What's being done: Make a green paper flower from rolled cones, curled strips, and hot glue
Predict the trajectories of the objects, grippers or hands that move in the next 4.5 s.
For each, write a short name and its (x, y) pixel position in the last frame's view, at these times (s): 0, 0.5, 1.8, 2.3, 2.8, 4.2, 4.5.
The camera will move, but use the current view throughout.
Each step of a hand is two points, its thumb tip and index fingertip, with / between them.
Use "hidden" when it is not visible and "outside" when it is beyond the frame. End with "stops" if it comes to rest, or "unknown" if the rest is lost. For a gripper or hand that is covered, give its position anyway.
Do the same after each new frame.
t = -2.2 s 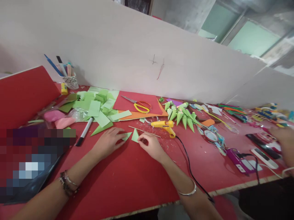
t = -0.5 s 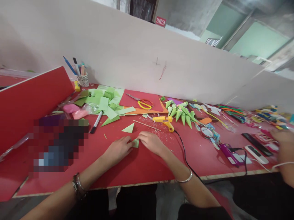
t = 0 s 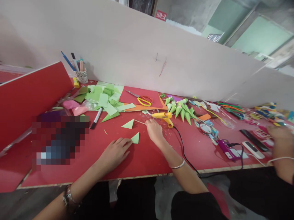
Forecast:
thin wooden stick: (145, 124) (137, 142) hidden (131, 143) (131, 141) hidden hidden
left hand: (128, 150)/(133, 143) (126, 150)/(131, 148) (129, 145)/(130, 146) (131, 143)/(128, 145) stops
right hand: (150, 124)/(147, 125) (139, 143)/(137, 144) (134, 143)/(135, 145) (134, 142)/(134, 144) (135, 143)/(137, 146) (136, 140)/(136, 143) (135, 142)/(135, 142)

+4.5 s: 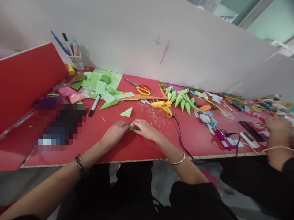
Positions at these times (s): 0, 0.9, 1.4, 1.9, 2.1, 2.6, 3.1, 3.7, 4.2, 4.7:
green paper triangle: (132, 126) (126, 128) (129, 121) (128, 115) (128, 113) (129, 103) (129, 108) (129, 110) (127, 109) (127, 113)
thin wooden stick: hidden (132, 125) (133, 125) (135, 117) (137, 113) (135, 100) (135, 104) (134, 106) (130, 103) (126, 104)
left hand: (128, 129)/(128, 131) (130, 125)/(123, 134) (131, 124)/(130, 133) (128, 121)/(125, 134) (129, 118)/(124, 129) (130, 105)/(132, 116) (132, 112)/(134, 119) (133, 114)/(130, 118) (131, 112)/(131, 110) (128, 109)/(127, 111)
right hand: (132, 130)/(133, 130) (131, 127)/(130, 129) (134, 125)/(132, 125) (131, 123)/(131, 124) (132, 118)/(131, 119) (132, 106)/(131, 107) (133, 110)/(133, 113) (133, 112)/(134, 113) (131, 110)/(130, 112) (130, 111)/(126, 112)

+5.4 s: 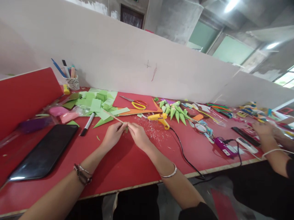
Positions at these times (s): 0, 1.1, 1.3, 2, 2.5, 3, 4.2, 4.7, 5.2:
right hand: (128, 127)/(122, 125) (129, 127)/(126, 134) (128, 130)/(124, 134) (127, 130)/(124, 135) (126, 133)/(126, 137) (126, 132)/(125, 138) (127, 131)/(123, 135) (126, 134)/(124, 142) (127, 130)/(127, 136)

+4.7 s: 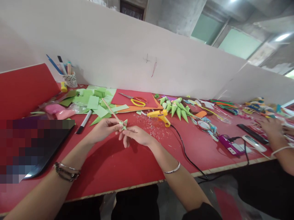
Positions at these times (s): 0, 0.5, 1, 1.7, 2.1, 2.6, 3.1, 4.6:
green paper triangle: (124, 125) (125, 125) (124, 126) (121, 135) (120, 130) (111, 122) hidden (114, 120)
thin wooden stick: (115, 116) (113, 117) (116, 118) (123, 124) (136, 118) (137, 122) (137, 122) (133, 120)
left hand: (123, 126)/(124, 129) (124, 121)/(125, 126) (123, 122)/(122, 127) (126, 126)/(124, 133) (127, 132)/(124, 134) (115, 122)/(115, 108) (122, 128)/(122, 127) (112, 122)/(117, 115)
right hand: (123, 131)/(121, 140) (125, 128)/(125, 134) (121, 132)/(118, 141) (126, 124)/(122, 121) (139, 114)/(136, 117) (144, 113)/(140, 118) (144, 113)/(140, 119) (131, 122)/(126, 117)

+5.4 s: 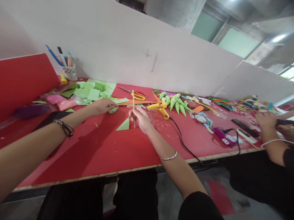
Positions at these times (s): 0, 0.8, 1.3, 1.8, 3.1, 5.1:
green paper triangle: (113, 110) (108, 119) (109, 119) (109, 119) (113, 118) (112, 119)
green paper triangle: (124, 125) (124, 125) (124, 125) (124, 125) (124, 125) (116, 130)
thin wooden stick: (134, 109) (132, 108) (124, 117) (124, 118) (127, 111) (116, 131)
left hand: (115, 107)/(117, 107) (114, 119)/(115, 119) (110, 115)/(110, 116) (106, 113)/(108, 114) (111, 119)/(108, 117) unknown
right hand: (133, 110)/(128, 108) (132, 112)/(127, 112) (127, 124)/(123, 120) (127, 123)/(123, 123) (130, 115)/(126, 112) (116, 133)/(117, 128)

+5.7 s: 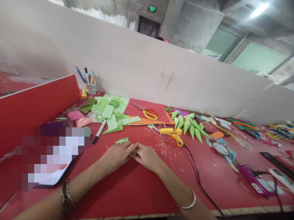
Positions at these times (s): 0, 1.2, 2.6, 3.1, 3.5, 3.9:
green paper triangle: hidden (134, 149) (138, 149) (138, 151) (139, 151) (141, 151)
left hand: (127, 154)/(135, 149) (132, 157)/(131, 157) (134, 157)/(133, 155) (132, 157)/(133, 154) (133, 160)/(136, 154) (137, 155)/(137, 157)
right hand: (131, 156)/(130, 153) (135, 159)/(134, 159) (138, 156)/(135, 154) (139, 154)/(139, 155) (142, 155)/(141, 156) (143, 156)/(141, 156)

